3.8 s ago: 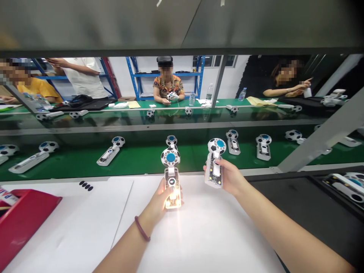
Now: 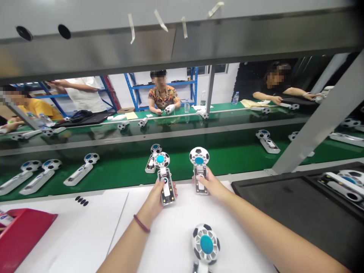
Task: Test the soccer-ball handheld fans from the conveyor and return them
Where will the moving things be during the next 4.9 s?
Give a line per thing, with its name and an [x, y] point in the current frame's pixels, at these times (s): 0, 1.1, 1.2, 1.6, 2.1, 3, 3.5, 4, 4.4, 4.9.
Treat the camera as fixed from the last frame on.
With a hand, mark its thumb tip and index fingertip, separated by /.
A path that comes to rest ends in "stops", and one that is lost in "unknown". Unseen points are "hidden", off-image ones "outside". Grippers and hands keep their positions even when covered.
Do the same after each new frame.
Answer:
soccer-ball handheld fan: [200, 170] [190, 171] [190, 171] [190, 172] [190, 173] [219, 176] [221, 163] [223, 152] [240, 150] [240, 150]
soccer-ball handheld fan: [164, 178] [167, 178] [167, 178] [167, 179] [167, 179] hidden [166, 157] [173, 153] [179, 151] [179, 151]
soccer-ball handheld fan: [152, 158] [152, 158] [152, 158] [152, 158] [152, 158] [152, 158] [152, 158] [152, 158] [201, 151] [200, 160]
soccer-ball handheld fan: [81, 169] [81, 169] [81, 169] [81, 169] [81, 169] [81, 169] [81, 169] [81, 169] [136, 162] [139, 164]
left hand: [168, 180]/[169, 179] [173, 187]/[172, 179] [173, 188]/[172, 179] [175, 190]/[172, 180] [174, 190]/[172, 179] [118, 186]/[137, 160] unknown
right hand: [196, 176]/[197, 170] [196, 184]/[195, 171] [196, 184]/[195, 171] [194, 186]/[195, 171] [194, 186]/[195, 171] [216, 171]/[210, 164] unknown

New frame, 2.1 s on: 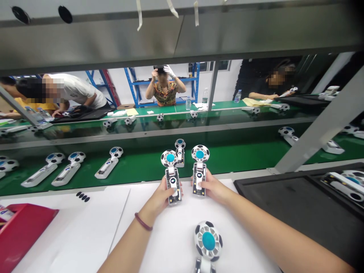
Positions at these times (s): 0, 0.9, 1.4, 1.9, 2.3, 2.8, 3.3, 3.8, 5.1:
soccer-ball handheld fan: [200, 171] [233, 175] [234, 161] [235, 150] [254, 148] stops
soccer-ball handheld fan: [172, 177] hidden [178, 152] [178, 151] [184, 148] stops
soccer-ball handheld fan: [180, 152] [180, 152] [180, 152] [180, 152] [205, 150] [211, 158] [207, 175] [200, 176] [201, 178]
soccer-ball handheld fan: [109, 162] [109, 162] [109, 162] [109, 162] [138, 159] [144, 161] [160, 176] [166, 177] [168, 178]
left hand: [178, 188]/[175, 177] [125, 184]/[143, 156] unknown
right hand: [198, 184]/[198, 169] [225, 169]/[218, 162] unknown

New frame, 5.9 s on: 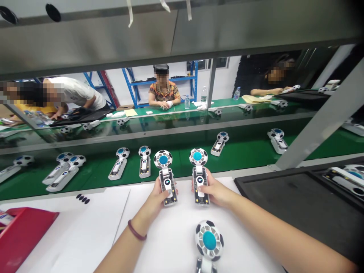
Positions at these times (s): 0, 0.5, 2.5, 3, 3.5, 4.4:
soccer-ball handheld fan: [200, 176] [200, 175] hidden hidden [258, 221] [246, 222]
soccer-ball handheld fan: [166, 177] [167, 177] [205, 146] stops
soccer-ball handheld fan: [144, 162] [144, 162] [177, 156] [181, 156] [160, 158] [151, 163]
soccer-ball handheld fan: [119, 163] [119, 163] [119, 163] [119, 163] [119, 163] [163, 154]
left hand: [172, 189]/[168, 177] [173, 189]/[168, 177] [192, 150]/[187, 145] [188, 151]/[180, 147] [156, 150]/[162, 153] [137, 150]/[149, 152]

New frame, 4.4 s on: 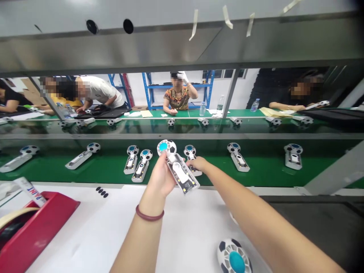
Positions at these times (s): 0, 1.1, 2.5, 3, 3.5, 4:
soccer-ball handheld fan: [177, 166] [211, 181] [212, 182] [210, 176] [214, 174] [207, 162]
soccer-ball handheld fan: [193, 159] [266, 171] [267, 171] [268, 169] [268, 168] [273, 165]
left hand: [167, 152]/[178, 156] [221, 188]/[215, 175] [222, 187]/[213, 171] [219, 180]/[209, 167] [225, 185]/[209, 159] [224, 174]/[199, 147]
right hand: [185, 161]/[190, 161] [256, 179]/[252, 169] [257, 178]/[252, 166] [257, 178]/[254, 164] [258, 179]/[256, 160] [262, 178]/[262, 156]

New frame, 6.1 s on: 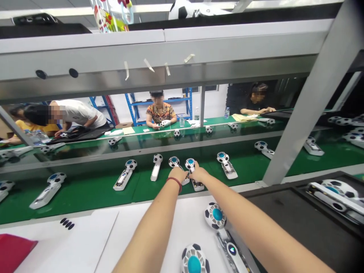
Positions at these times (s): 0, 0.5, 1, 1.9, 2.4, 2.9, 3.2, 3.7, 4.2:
soccer-ball handheld fan: [177, 168] [178, 169] [157, 197] [165, 201] stops
soccer-ball handheld fan: [194, 174] [207, 161] [185, 185] [190, 179] [190, 178] [190, 176] stops
left hand: [188, 170]/[184, 169] [182, 172]/[182, 173] [154, 183]/[160, 186] [169, 206]/[169, 202] [169, 206]/[170, 202] [169, 207]/[169, 202] [170, 210]/[168, 200] stops
right hand: [190, 169]/[194, 166] [206, 153]/[201, 158] [186, 180]/[182, 173] [190, 190]/[191, 178] [189, 187]/[190, 178] [191, 186]/[191, 177] [191, 191]/[192, 177] stops

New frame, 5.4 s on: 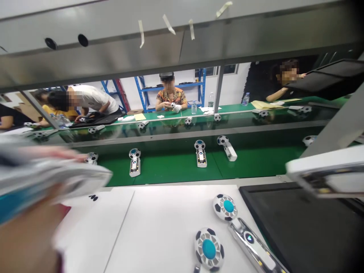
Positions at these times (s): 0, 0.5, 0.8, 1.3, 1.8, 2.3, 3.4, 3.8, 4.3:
soccer-ball handheld fan: hidden [231, 146] [253, 140] stops
soccer-ball handheld fan: [200, 153] [200, 153] [210, 152] [220, 149] [236, 165] [233, 168] [231, 170] stops
soccer-ball handheld fan: [135, 162] [135, 162] [144, 160] [161, 151] [175, 182] [188, 178] [183, 179] stops

